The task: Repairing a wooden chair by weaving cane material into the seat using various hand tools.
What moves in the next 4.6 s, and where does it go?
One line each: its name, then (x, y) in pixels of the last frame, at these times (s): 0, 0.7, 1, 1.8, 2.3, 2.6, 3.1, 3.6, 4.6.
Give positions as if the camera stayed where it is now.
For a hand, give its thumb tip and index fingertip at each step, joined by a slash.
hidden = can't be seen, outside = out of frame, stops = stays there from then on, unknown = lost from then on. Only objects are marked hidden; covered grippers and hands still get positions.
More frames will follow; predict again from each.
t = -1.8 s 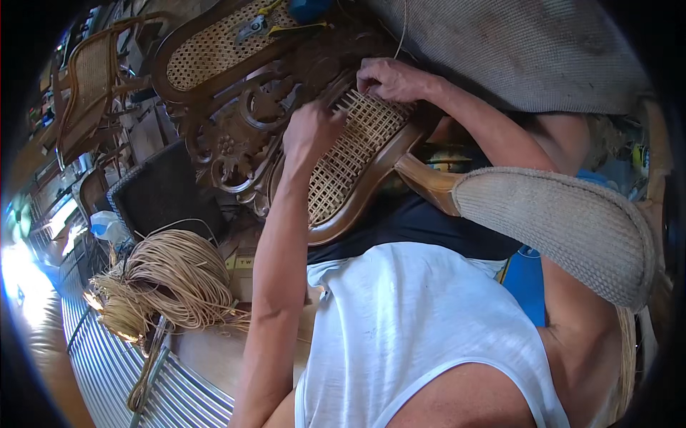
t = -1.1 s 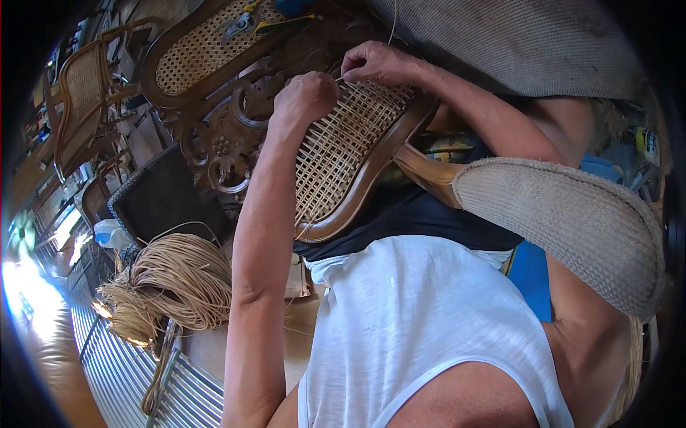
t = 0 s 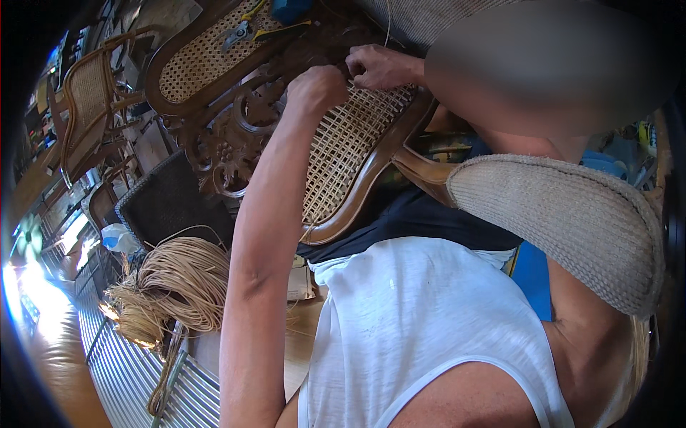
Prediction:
thin cane strand: (350, 82) (345, 83) (338, 91) (380, 51) (376, 56) (372, 52) (342, 106) (331, 127) (318, 136)
flat metal tweezers: hidden hidden hidden (304, 103) (339, 95) (348, 75) (293, 143) (261, 192) (241, 230)
left hand: (330, 96)/(329, 96) (337, 103)/(327, 105) (336, 97)/(325, 102) (320, 111)/(301, 121) (347, 111)/(337, 115) (358, 86)/(362, 98) (309, 155)/(309, 163) (277, 192)/(284, 201) (257, 226)/(265, 227)
right hand: (354, 82)/(358, 75) (353, 82)/(355, 77) (346, 92)/(347, 85) (389, 39)/(372, 29) (399, 38)/(398, 37) (397, 25)/(403, 22) (387, 52)/(393, 50) (387, 52)/(394, 48) (393, 55)/(394, 45)

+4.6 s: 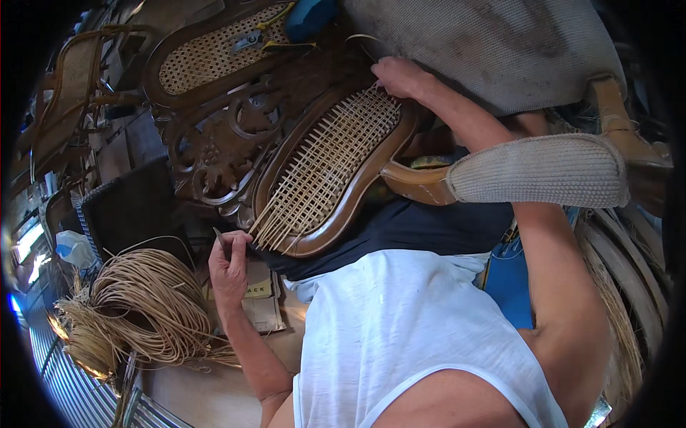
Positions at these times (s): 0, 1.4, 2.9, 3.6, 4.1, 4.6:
thin cane strand: (305, 152) (307, 151) (340, 106) (272, 195) (336, 111) (335, 118)
flat metal tweezers: (220, 239) (239, 216) (335, 109) (379, 49) (363, 83) (358, 78)
left hand: (238, 236)/(246, 239) (254, 218)/(258, 220) (338, 113)/(332, 114) (322, 63)/(352, 69) (324, 131)/(313, 135) (326, 135)/(314, 146)
right hand: (380, 86)/(382, 77) (390, 68)/(392, 66) (364, 102)/(354, 101) (343, 60)/(344, 57) (346, 96)/(344, 98) (344, 100)/(344, 106)

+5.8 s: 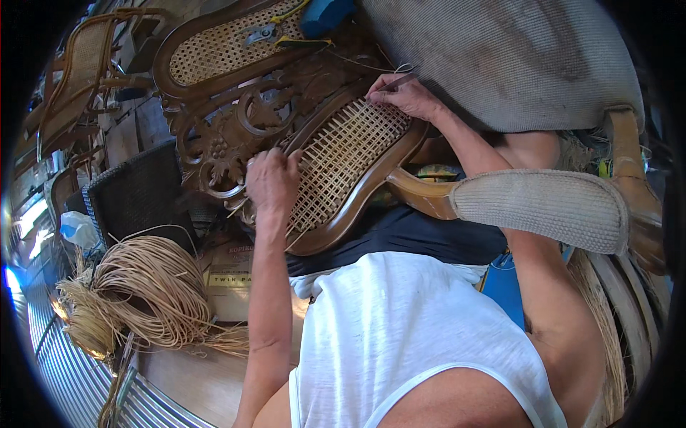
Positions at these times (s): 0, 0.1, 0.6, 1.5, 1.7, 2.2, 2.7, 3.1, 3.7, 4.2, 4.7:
flat metal tweezers: (397, 82) (392, 83) (390, 75) (386, 70) (388, 70) (388, 74) (387, 74) (389, 68) (392, 87) (396, 68) (393, 69)
left hand: (295, 156)/(282, 167) (280, 167)/(268, 178) (274, 190)/(263, 201) stops
right hand: (367, 96)/(367, 96) (365, 99)/(364, 97) (366, 99)/(366, 98) (367, 91)/(366, 88) (367, 92)/(370, 89) (371, 91)/(372, 89) (372, 93)/(376, 89) (376, 85)/(378, 82) (383, 92)/(383, 87) (383, 80)/(384, 77) (381, 83)/(382, 81)

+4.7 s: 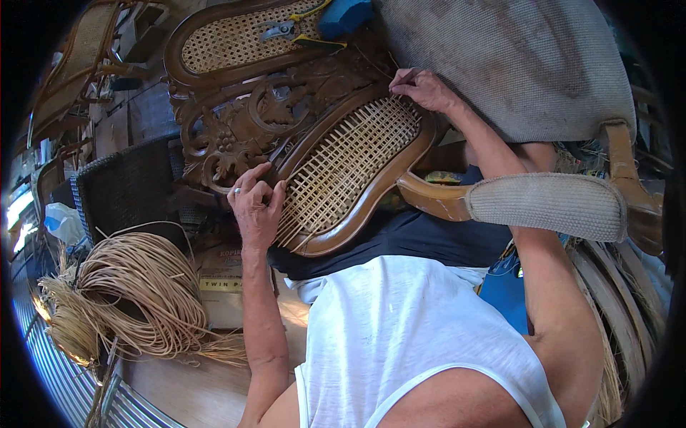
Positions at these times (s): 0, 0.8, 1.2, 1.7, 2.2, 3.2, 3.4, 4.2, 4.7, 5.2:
thin cane strand: (334, 137) (334, 137) (334, 137) (334, 137) (334, 137) (334, 137) (334, 137) (409, 76) (352, 113) (359, 112)
flat metal tweezers: (404, 78) (399, 77) (398, 100) (390, 102) (384, 107) (309, 144) (296, 129) (347, 79) (325, 116) (340, 112)
left hand: (281, 186)/(270, 199) (282, 186)/(271, 199) (283, 186)/(271, 199) (282, 187)/(270, 199) (280, 187)/(269, 200) (322, 153)/(303, 126) (297, 145)/(285, 140) (357, 94)/(362, 102) (323, 115)/(321, 129) (337, 126)/(329, 125)
right hand: (391, 91)/(391, 89) (383, 99)/(382, 97) (383, 111)/(384, 113) (374, 112)/(379, 110) (370, 116)/(376, 113) (333, 115)/(335, 116) (337, 104)/(326, 104) (397, 22)/(391, 22) (363, 110)/(361, 107) (364, 112)/(364, 110)

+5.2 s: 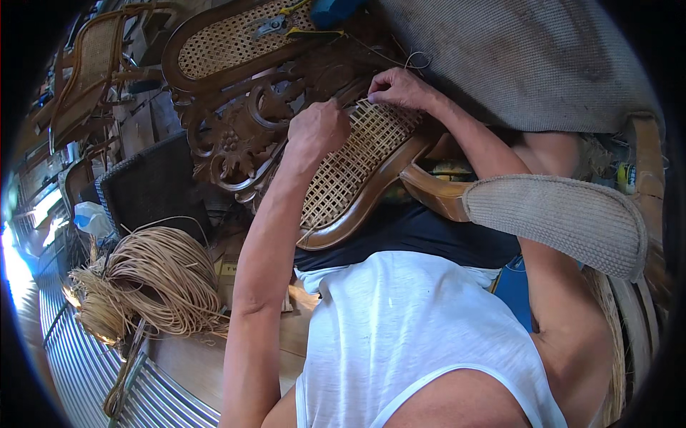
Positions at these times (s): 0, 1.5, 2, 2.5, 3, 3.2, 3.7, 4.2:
thin cane strand: (362, 101) (357, 108) (359, 109) (344, 118) (347, 104) (352, 109) stops
flat metal tweezers: (343, 103) (346, 104) (346, 103) (329, 115) (340, 107) hidden hidden hidden
left hand: (340, 117)/(333, 116) (346, 117)/(338, 118) (348, 116)/(339, 117) (338, 132)/(319, 137) (338, 119)/(334, 117) (336, 117)/(329, 114) (335, 120)/(329, 115) (338, 115)/(338, 109)
right hand: (369, 100)/(370, 97) (366, 108)/(365, 103) (366, 110)/(368, 105) (345, 112)/(341, 105) (355, 102)/(355, 100) (357, 105)/(357, 102) (360, 105)/(361, 104) (361, 105)/(362, 102)

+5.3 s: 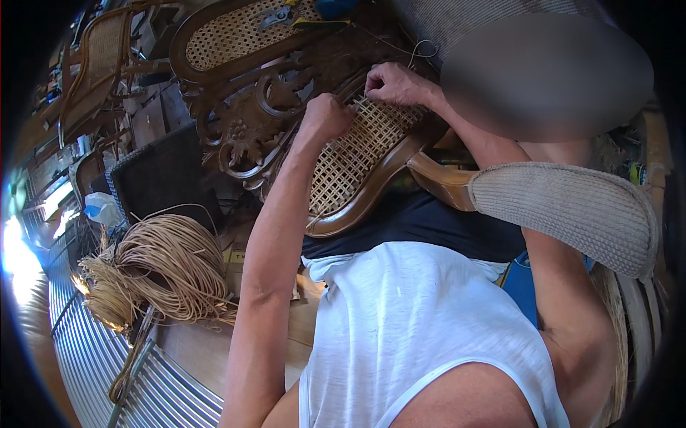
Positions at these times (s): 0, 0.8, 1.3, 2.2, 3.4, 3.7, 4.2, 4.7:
thin cane strand: (361, 97) (352, 99) (334, 100) (349, 90) (354, 96) (355, 100) (351, 105) (331, 93)
flat metal tweezers: hidden (304, 134) (323, 101) (335, 100) (341, 102) (342, 103) (340, 106) (319, 91)
left hand: (354, 110)/(342, 120) (311, 140)/(299, 149) (318, 105)/(308, 114) (332, 109)/(327, 107) (345, 111)/(336, 110) (349, 114)/(337, 118) (341, 115)/(325, 117) (315, 96)/(302, 110)
right hand: (369, 96)/(370, 92) (371, 98)/(366, 96) (344, 97)/(344, 98) (360, 87)/(362, 87) (361, 93)/(363, 93) (366, 97)/(367, 93) (364, 104)/(362, 98) (341, 97)/(342, 101)

